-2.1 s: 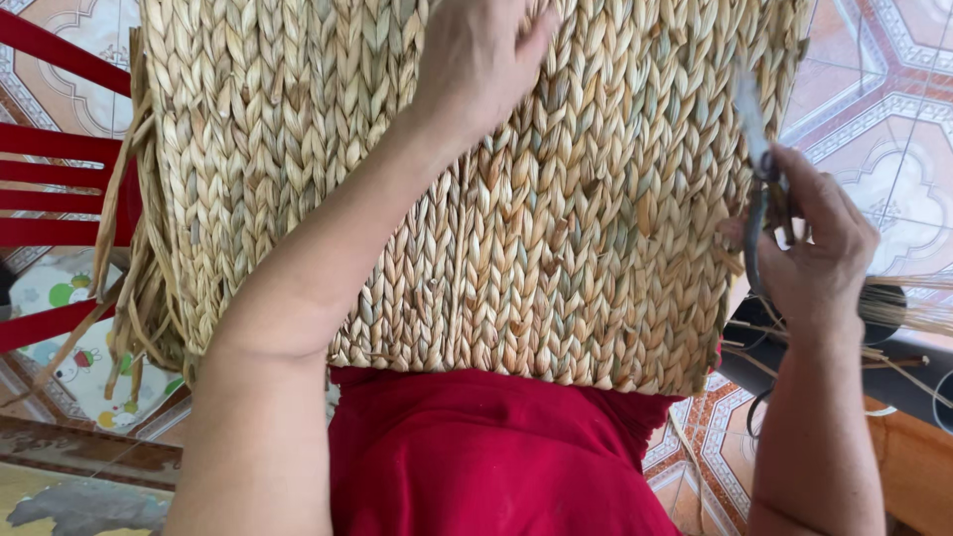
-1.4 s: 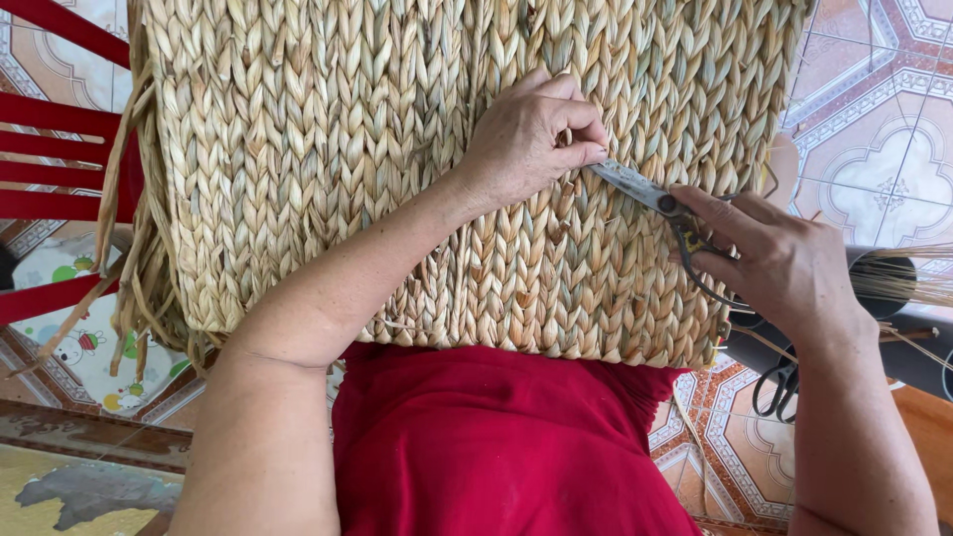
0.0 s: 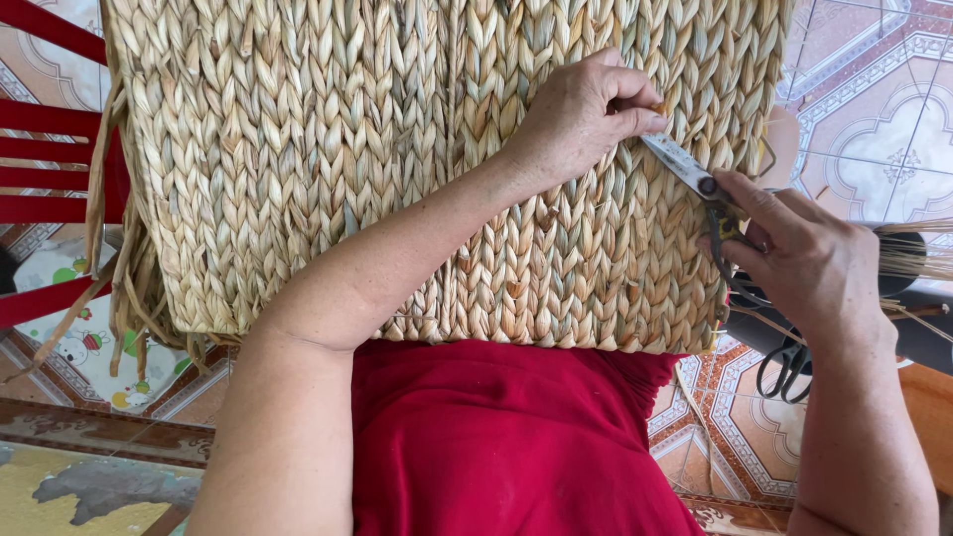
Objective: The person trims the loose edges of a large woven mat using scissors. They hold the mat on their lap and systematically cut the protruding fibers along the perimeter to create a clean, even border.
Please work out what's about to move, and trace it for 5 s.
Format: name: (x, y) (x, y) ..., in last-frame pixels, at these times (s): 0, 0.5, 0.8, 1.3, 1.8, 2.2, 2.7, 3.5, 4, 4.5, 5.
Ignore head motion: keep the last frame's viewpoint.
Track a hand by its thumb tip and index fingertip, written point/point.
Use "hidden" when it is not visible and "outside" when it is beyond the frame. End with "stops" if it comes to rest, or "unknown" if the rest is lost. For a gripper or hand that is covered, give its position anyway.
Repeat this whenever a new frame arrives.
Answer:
large woven straw mat: (450, 161) (452, 172) (457, 173) (454, 174) (458, 176) (457, 175) (470, 184) (456, 188) (460, 178) stops
metal scissors with dark handles: (709, 186) (700, 203) (660, 203) (648, 205) (634, 233) (668, 226) (642, 254) (746, 241) (759, 304) (704, 323) (696, 238)
left hand: (663, 121)/(648, 119) (573, 188)/(567, 145) (570, 158)/(553, 156) (548, 134)/(541, 139) (567, 197)/(559, 194) (544, 183)/(540, 182) (558, 209)/(547, 210) (495, 99)/(494, 82) (645, 251)/(643, 254) (660, 255)/(658, 253) (500, 153)/(490, 136)
right hand: (716, 246)/(726, 179) (704, 258)/(716, 186) (680, 266)/(672, 189) (669, 259)/(663, 194) (660, 287)/(644, 218) (684, 277)/(675, 212) (667, 302)/(650, 233) (745, 296)/(755, 224) (752, 347)/(764, 285) (718, 368)/(716, 307) (695, 284)/(711, 222)

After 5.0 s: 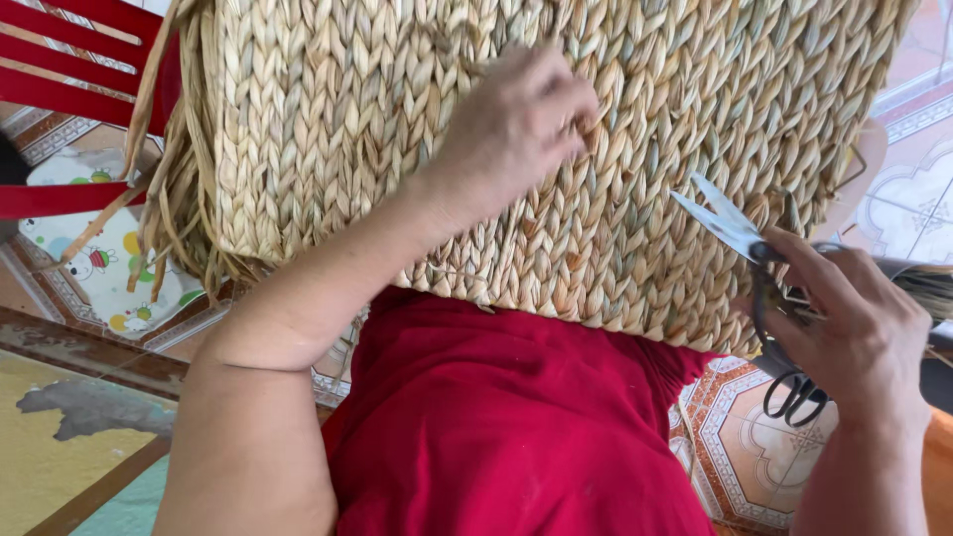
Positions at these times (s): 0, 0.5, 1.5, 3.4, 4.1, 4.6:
metal scissors with dark handles: (759, 252) (680, 180) (683, 162) (724, 217) (688, 301) (638, 294)
left hand: (580, 128)/(578, 107) (596, 128)/(581, 122) (571, 86)/(560, 85) unknown
right hand: (747, 298)/(781, 237) (693, 240)/(696, 165) (694, 215)/(700, 146) (721, 271)/(737, 203) (715, 357)/(696, 280) (674, 349)/(648, 274)

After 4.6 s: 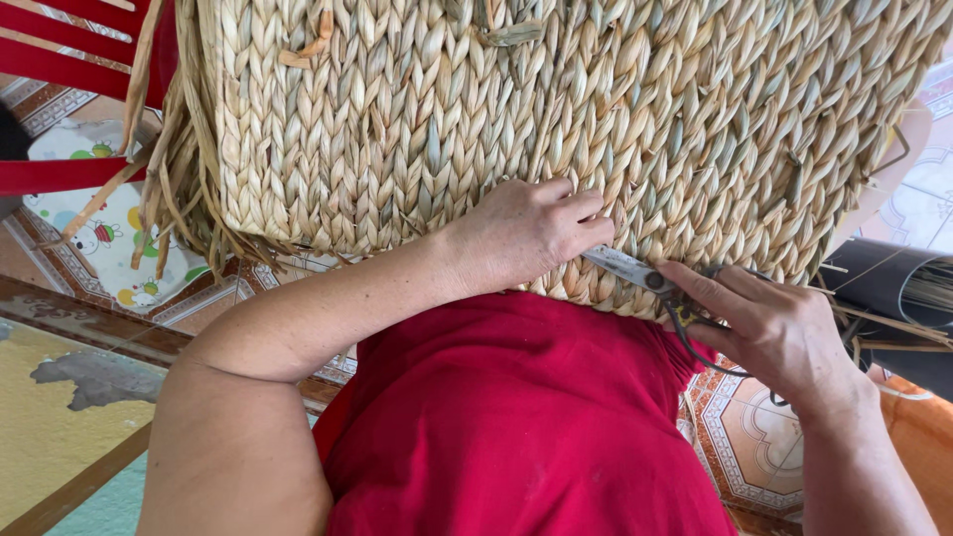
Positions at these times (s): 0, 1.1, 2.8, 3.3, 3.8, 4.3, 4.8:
large woven straw mat: (548, 134) (569, 110) (687, 49) (657, 32) (637, 8) outside outside
metal scissors with dark handles: (655, 280) (633, 249) (900, 150) (861, 79) outside outside outside
left hand: (585, 231)/(590, 226) (549, 213)/(541, 205) outside outside outside outside outside
right hand: (689, 337)/(666, 259) (666, 302)/(641, 224) (813, 206)/(921, 139) (803, 143)/(883, 72) (712, 81)/outside (647, 60)/outside outside

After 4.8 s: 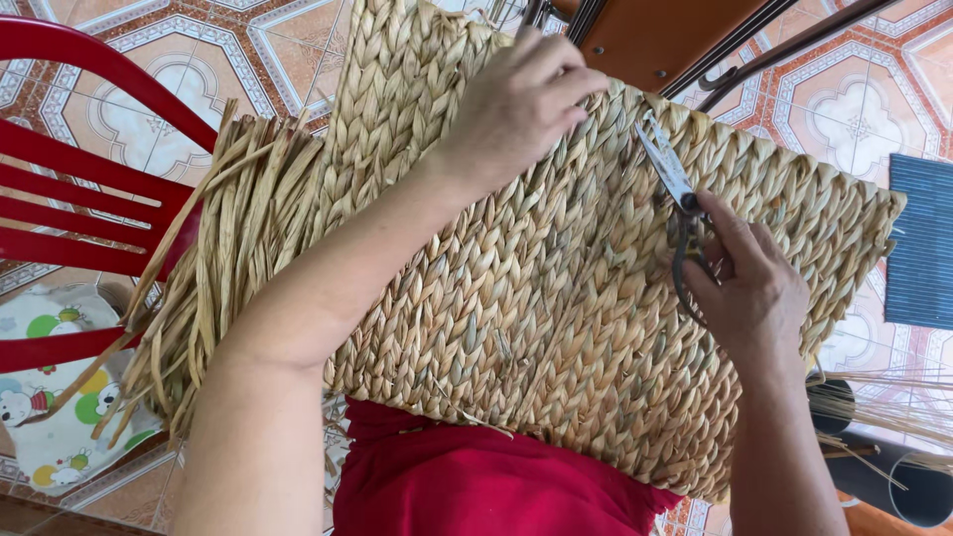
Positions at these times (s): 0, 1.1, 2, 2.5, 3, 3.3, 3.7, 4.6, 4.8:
large woven straw mat: (588, 261) (583, 230) (569, 224) (567, 223) (566, 221) (572, 218) (573, 219) (550, 204) (556, 211)
metal scissors with dark handles: (689, 204) (672, 125) (545, 44) (522, 47) (567, 127) (555, 110) (554, 103) (599, 185) (589, 184)
left hand: (587, 102)/(596, 82) outside outside unknown
right hand: (683, 264)/(704, 203) (661, 189)/(685, 120) (548, 104)/(565, 34) (533, 98)/(537, 47) (574, 178)/(585, 119) (560, 169)/(565, 109) (575, 165)/(563, 104) (592, 236)/(608, 172) (595, 237)/(599, 175)

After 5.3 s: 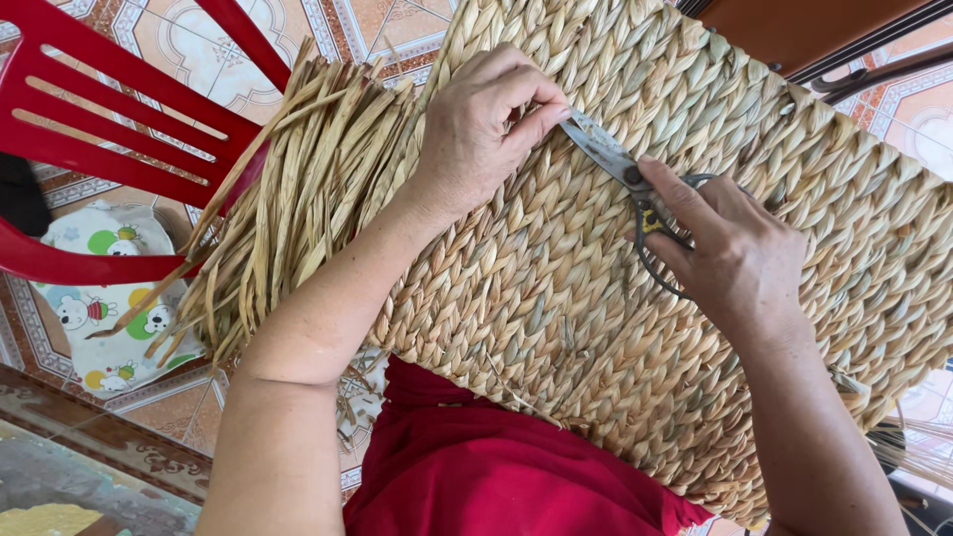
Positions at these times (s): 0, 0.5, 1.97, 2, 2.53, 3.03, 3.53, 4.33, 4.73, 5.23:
large woven straw mat: (640, 246) (631, 250) (633, 244) (633, 243) (619, 243) (610, 235) (648, 247) (645, 256) (642, 254) (623, 260)
metal scissors with dark handles: (633, 176) (650, 190) (628, 188) (622, 185) (585, 155) (753, 236) (769, 292) (617, 274) (584, 242) (712, 320)
left hand: (568, 114)/(553, 110) (548, 79)/(541, 83) (501, 129)/(480, 120) (500, 124)/(480, 118) (519, 78)/(499, 80) (426, 117)/(431, 127) (469, 156)/(457, 148) (509, 204)/(492, 203) (510, 198)/(495, 200) (363, 118)/(366, 85)
right hand: (647, 241)/(649, 173) (653, 233)/(664, 182) (631, 245)/(647, 178) (628, 241)/(641, 175) (606, 211)/(599, 146) (718, 279)/(762, 231) (733, 330)/(783, 292) (625, 322)/(637, 266) (604, 302)/(600, 233) (694, 361)/(723, 309)

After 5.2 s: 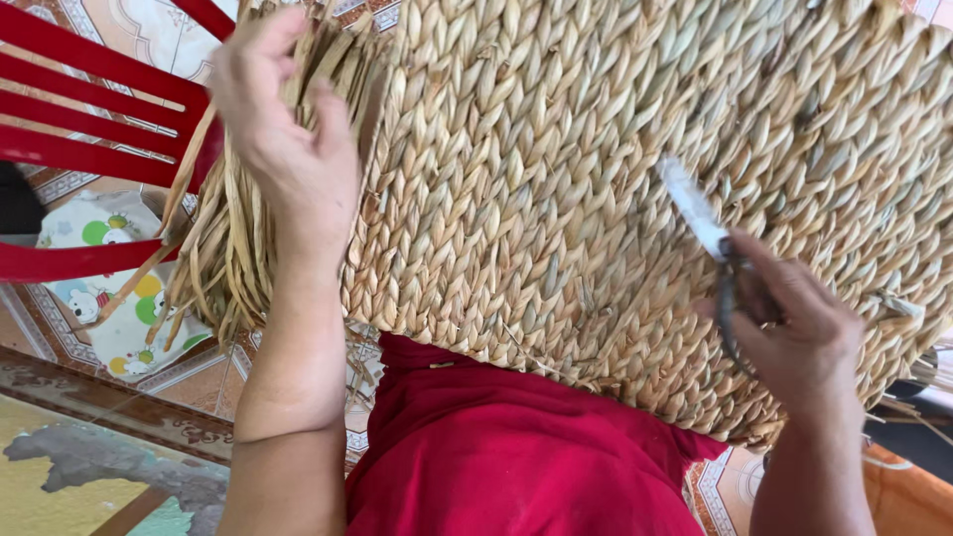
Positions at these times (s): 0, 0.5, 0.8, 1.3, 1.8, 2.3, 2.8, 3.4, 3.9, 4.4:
large woven straw mat: (625, 194) (652, 201) (649, 208) (647, 204) (646, 198) (659, 178) (649, 181) (645, 188) (642, 189) (639, 196)
metal scissors with dark handles: (728, 249) (737, 264) (712, 268) (748, 268) (748, 288) (781, 220) (777, 235) (637, 195) (640, 192) (670, 203)
left hand: (308, 64)/(301, 22) (612, 226)/(644, 201) (638, 209)/(636, 200) (597, 111)/(591, 116) (407, 133)/(373, 133) (414, 75)/(399, 90) (564, 158)/(554, 137) (564, 127)/(544, 124) (544, 112)/(534, 112) (532, 202)/(532, 196)
right hand: (710, 294)/(740, 235) (728, 316)/(757, 258) (714, 320)/(732, 257) (730, 311)/(766, 257) (741, 345)/(770, 295) (772, 287)/(802, 236) (761, 286)/(802, 240) (655, 255)/(654, 185) (657, 246)/(659, 186) (677, 254)/(686, 193)

